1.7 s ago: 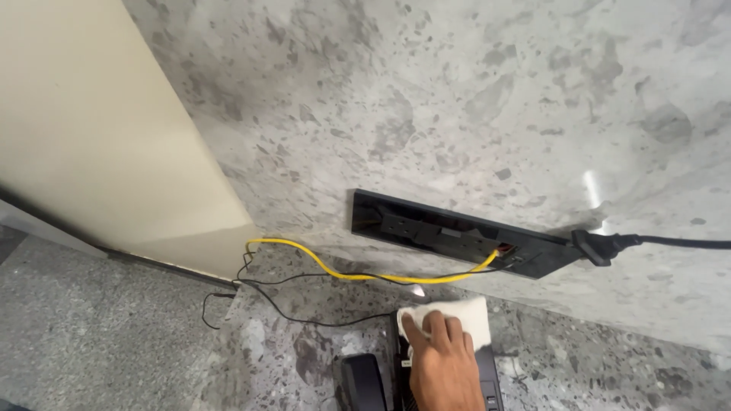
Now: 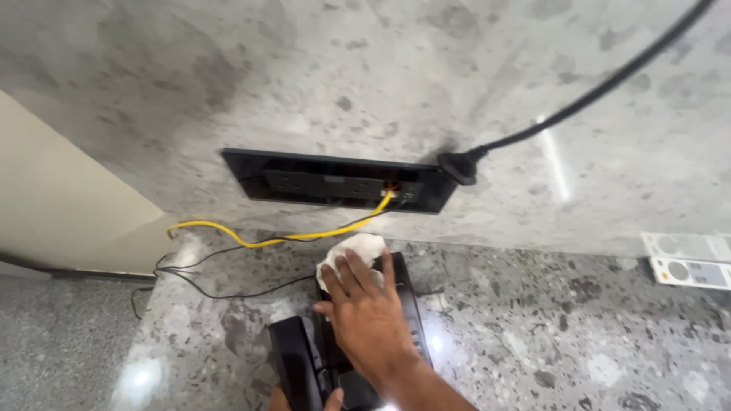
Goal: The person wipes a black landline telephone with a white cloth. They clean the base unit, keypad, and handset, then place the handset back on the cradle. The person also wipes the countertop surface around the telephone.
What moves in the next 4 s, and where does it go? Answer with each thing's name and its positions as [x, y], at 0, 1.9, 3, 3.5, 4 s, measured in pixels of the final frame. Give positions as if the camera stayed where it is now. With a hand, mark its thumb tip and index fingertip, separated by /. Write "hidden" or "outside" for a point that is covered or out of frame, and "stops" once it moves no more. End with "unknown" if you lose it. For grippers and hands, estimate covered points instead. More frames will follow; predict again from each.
white cloth: [352, 258] [368, 283] [362, 253] [356, 264] [368, 265]
black telephone handset: [299, 371] [290, 383] [290, 371] [301, 353] [311, 335]
right hand: [318, 306]/[327, 267] [334, 334]/[342, 294] [351, 295]/[336, 271] [358, 280]/[345, 262] [366, 269]/[358, 262]

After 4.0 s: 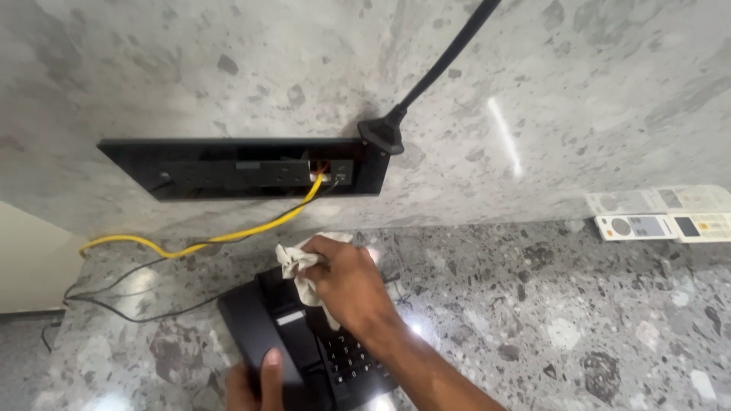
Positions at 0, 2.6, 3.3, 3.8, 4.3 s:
white cloth: [306, 265] [286, 259] [290, 271] [296, 281] [283, 300]
black telephone handset: [265, 354] hidden hidden hidden [289, 356]
right hand: [303, 270]/[296, 263] [254, 301]/[249, 275] [243, 352]/[246, 286] [245, 323]/[248, 292] [235, 308]/[272, 255]

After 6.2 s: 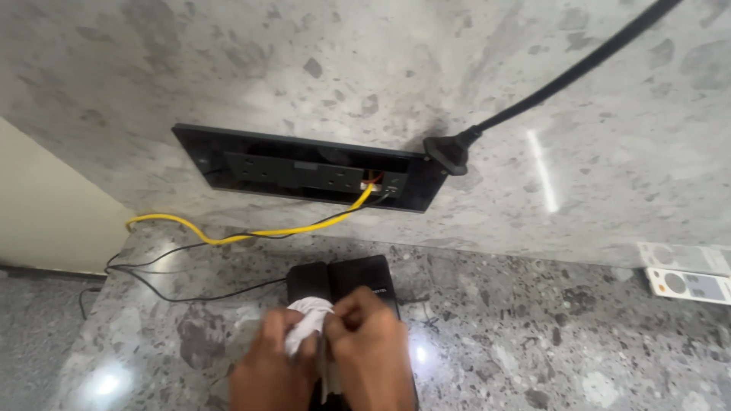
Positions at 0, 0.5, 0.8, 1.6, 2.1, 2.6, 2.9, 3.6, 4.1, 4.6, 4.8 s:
white cloth: [308, 322] [322, 316] [315, 325] [313, 312] [310, 339] [313, 319] [310, 344] [316, 410] outside outside [325, 383]
left hand: [315, 337]/[296, 316] [303, 337]/[318, 312] [302, 332]/[312, 314] [289, 327]/[299, 309] [313, 359]/[299, 338] [296, 332]/[298, 318] [291, 355]/[293, 344] outside outside outside [307, 387]/[297, 384]
right hand: [332, 315]/[340, 310] [341, 334]/[334, 290] [338, 338]/[336, 312] [340, 309]/[331, 300] [342, 332]/[329, 317] [345, 321]/[333, 320] [340, 345]/[331, 339] outside/[339, 404] outside outside [362, 400]/[352, 383]

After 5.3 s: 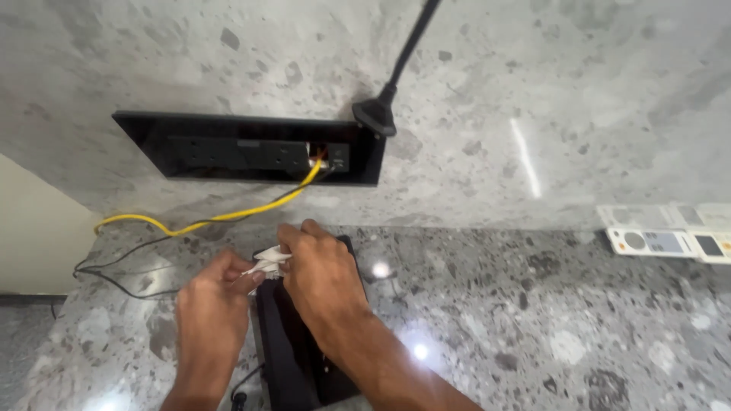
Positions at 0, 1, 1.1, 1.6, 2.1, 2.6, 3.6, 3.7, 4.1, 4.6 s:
white cloth: [270, 261] [339, 259] [340, 265] [326, 223] [341, 278] [351, 293] [357, 317] [365, 326] [360, 367] [345, 291]
left hand: [258, 274]/[250, 272] [324, 281]/[318, 268] [325, 284]/[319, 269] [314, 247]/[312, 220] [328, 303]/[329, 281] [335, 319]/[336, 293] [344, 330]/[341, 314] [352, 340]/[347, 333] [348, 361]/[342, 366] [324, 324]/[327, 294]
right hand: [290, 265]/[286, 250] [370, 263]/[351, 253] [372, 270]/[351, 253] [355, 234]/[336, 217] [368, 284]/[353, 272] [378, 304]/[362, 285] [375, 325]/[357, 300] [384, 341]/[363, 314] [380, 371]/[374, 354] [354, 300]/[347, 279]

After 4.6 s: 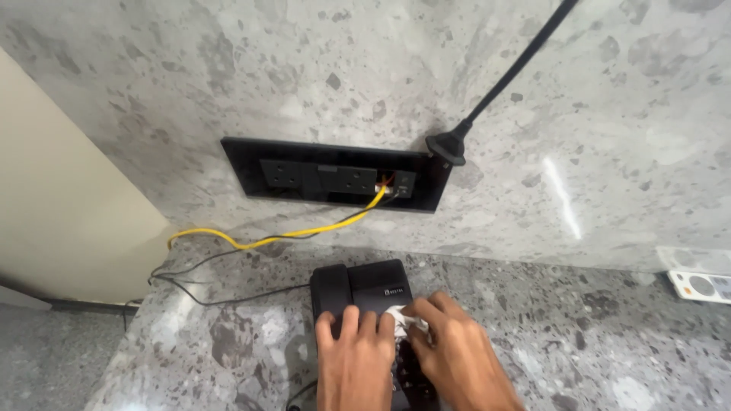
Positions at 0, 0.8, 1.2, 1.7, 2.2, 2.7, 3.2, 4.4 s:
white cloth: [404, 322] [380, 252] [372, 274] [374, 247] [385, 293] [391, 317] [391, 274] [418, 337]
left hand: [382, 354]/[385, 323] [364, 278]/[361, 259] [360, 294]/[355, 287] [375, 278]/[366, 264] [379, 326]/[372, 310] [372, 340]/[377, 314] [375, 293]/[375, 291] [402, 344]/[400, 334]
right hand: [414, 332]/[407, 310] [389, 260]/[384, 246] [392, 291]/[382, 274] [390, 264]/[381, 253] [403, 315]/[391, 295] [410, 328]/[401, 310] [411, 283]/[399, 271] [429, 354]/[437, 341]

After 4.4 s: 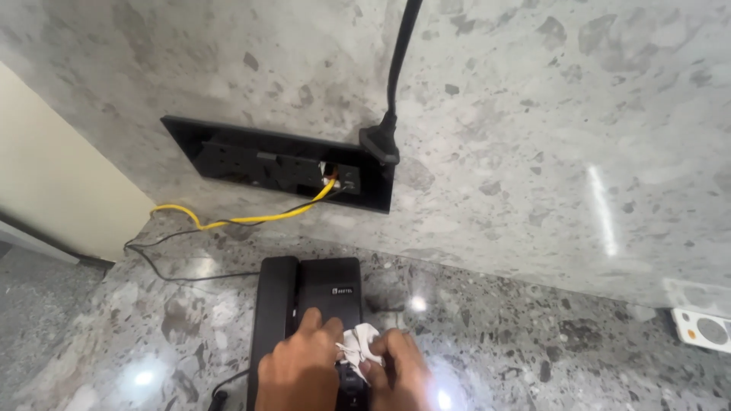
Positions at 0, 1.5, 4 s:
white cloth: [360, 345] [325, 394] [355, 317]
left hand: [335, 350]/[335, 339] [307, 402]/[303, 392] [352, 334]/[343, 319]
right hand: [369, 364]/[378, 352] outside/[330, 397] [360, 328]/[364, 313]

